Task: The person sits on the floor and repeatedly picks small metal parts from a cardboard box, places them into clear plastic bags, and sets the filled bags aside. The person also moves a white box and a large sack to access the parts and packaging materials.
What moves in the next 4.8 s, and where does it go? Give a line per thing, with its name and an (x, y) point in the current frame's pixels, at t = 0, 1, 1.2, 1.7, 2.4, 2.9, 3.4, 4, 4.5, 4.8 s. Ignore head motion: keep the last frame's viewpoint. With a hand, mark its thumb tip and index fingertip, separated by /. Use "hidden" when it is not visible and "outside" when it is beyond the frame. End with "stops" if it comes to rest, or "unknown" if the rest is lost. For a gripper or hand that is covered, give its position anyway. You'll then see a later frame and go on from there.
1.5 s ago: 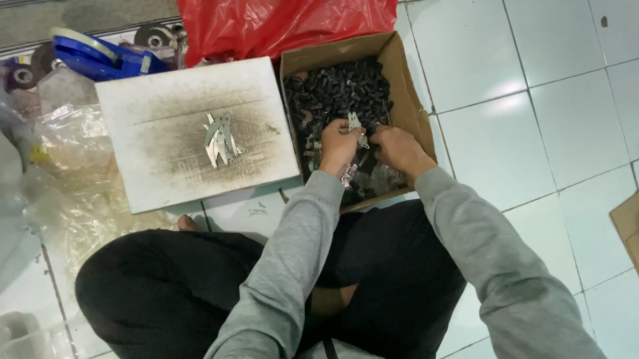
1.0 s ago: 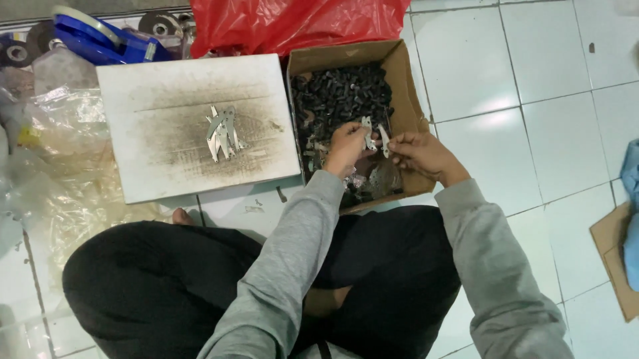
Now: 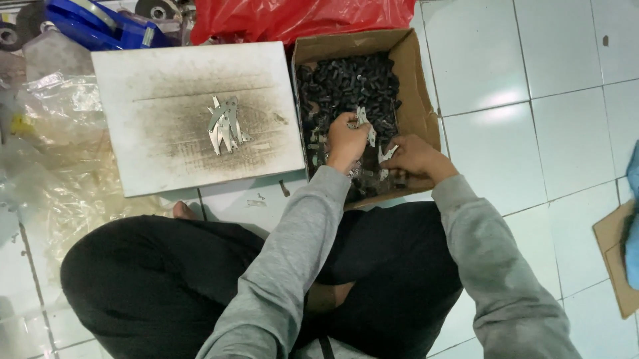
bunch of flat silver metal parts: (363, 124) (371, 141) (368, 136) (369, 131) (297, 105) (228, 108) (224, 121) hidden hidden hidden
left hand: (367, 125)/(361, 120) (373, 149)/(367, 135) (368, 138)/(366, 130) (368, 135)/(366, 129) (300, 115)/(296, 105) (214, 126)/(212, 108) (190, 125)/(186, 108) (250, 119)/(256, 103) (299, 130)/(308, 124) (310, 132)/(318, 127)
right hand: (379, 170)/(385, 159) (397, 175)/(399, 167) (390, 166)/(394, 160) (394, 168)/(396, 163) (305, 115)/(305, 105) (234, 114)/(237, 100) (244, 111)/(242, 95) (388, 127)/(394, 118) (375, 154)/(378, 139) (380, 144)/(381, 139)

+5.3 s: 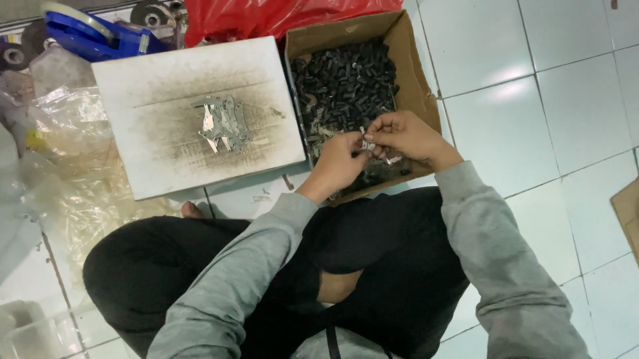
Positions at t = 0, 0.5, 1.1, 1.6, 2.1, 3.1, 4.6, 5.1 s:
small bunch of flat silver metal parts: (366, 144) (360, 138) (370, 138) (383, 135) (361, 119) (379, 136) (371, 128) (371, 129)
left hand: (372, 152)/(370, 139) (361, 144)/(361, 145) (375, 147)/(377, 149) (391, 145)/(381, 142) (363, 129)/(366, 129) (381, 144)/(378, 142) (369, 136)/(372, 134) (368, 135)/(371, 134)
right hand: (365, 139)/(368, 139) (385, 152)/(394, 148) (377, 144)/(384, 140) (391, 144)/(397, 142) (397, 147)/(398, 151) (417, 145)/(420, 147) (390, 165)/(387, 159) (391, 160)/(393, 156)

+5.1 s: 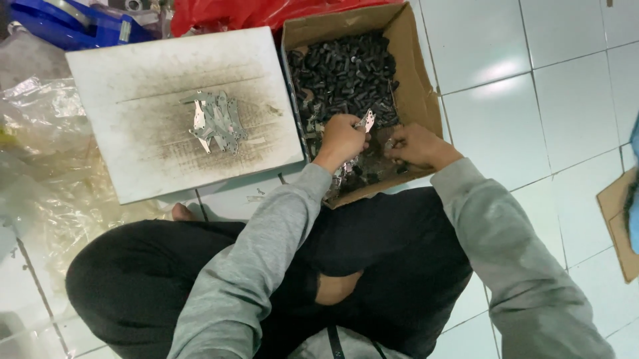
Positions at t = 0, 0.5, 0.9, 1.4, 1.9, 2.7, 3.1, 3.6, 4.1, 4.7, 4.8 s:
small bunch of flat silver metal parts: (366, 122) (375, 129) (292, 109) (208, 106) (214, 119) hidden hidden hidden hidden hidden hidden
left hand: (363, 128)/(366, 127) (376, 135)/(374, 133) (281, 113)/(285, 112) (197, 122)/(192, 115) (171, 120)/(169, 114) (369, 145)/(369, 141) (385, 140)/(379, 135) (157, 135)/(126, 81) outside outside outside
right hand: (387, 153)/(388, 149) (378, 132)/(378, 127) (292, 109)/(297, 111) (216, 103)/(222, 96) (232, 77)/(230, 84) (422, 97)/(378, 103) (383, 131)/(383, 124) (378, 128)/(379, 106) (181, 201)/(167, 192) (226, 229)/(217, 223) (219, 241)/(209, 233)

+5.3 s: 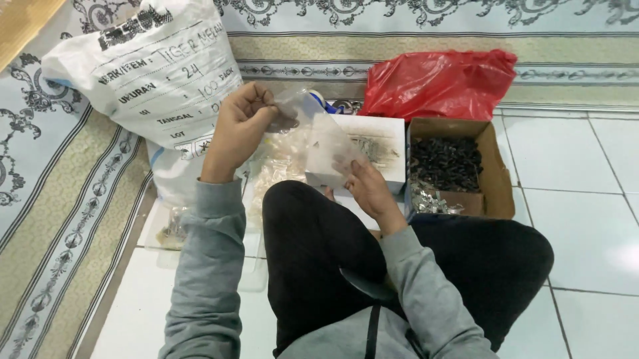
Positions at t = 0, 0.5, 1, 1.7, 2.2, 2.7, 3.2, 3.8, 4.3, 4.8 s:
small clear plastic bag: (315, 135) (388, 228) (394, 221) (382, 198) (387, 203) (388, 211) (386, 189) (382, 212) (380, 189) (383, 211)
left hand: (284, 112)/(285, 105) (400, 241)/(393, 216) (393, 236)/(400, 229) (388, 217)/(390, 214) (381, 216)/(381, 212) (379, 206)/(381, 211) (375, 199)/(375, 193) (372, 200)/(377, 204) (370, 196)/(368, 188) (380, 195)/(379, 202)
right hand: (350, 155)/(341, 145) (395, 224)/(387, 223) (396, 234)/(399, 230) (400, 210)/(397, 206) (396, 207)/(392, 200) (399, 212)/(394, 202) (401, 199)/(398, 192) (394, 209)/(387, 202) (396, 203)/(395, 195) (391, 205)/(388, 197)

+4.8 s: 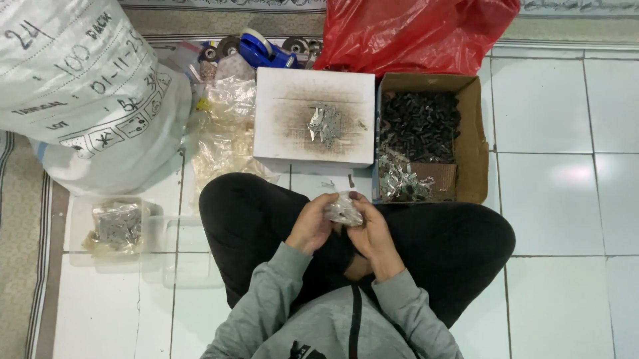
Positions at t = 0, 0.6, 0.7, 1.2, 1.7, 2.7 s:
small clear plastic bag: (343, 208) (337, 189) (341, 190) (329, 164) (291, 123) (290, 108)
left hand: (340, 193)/(340, 194) (325, 201)/(320, 190) (327, 207)/(325, 200) (316, 163)/(314, 163) (281, 115)/(278, 112) (289, 115)/(287, 113)
right hand: (353, 203)/(350, 192) (349, 203)/(350, 184) (354, 197)/(358, 181) (337, 175)/(342, 164) (303, 119)/(332, 112) (337, 115)/(344, 110)

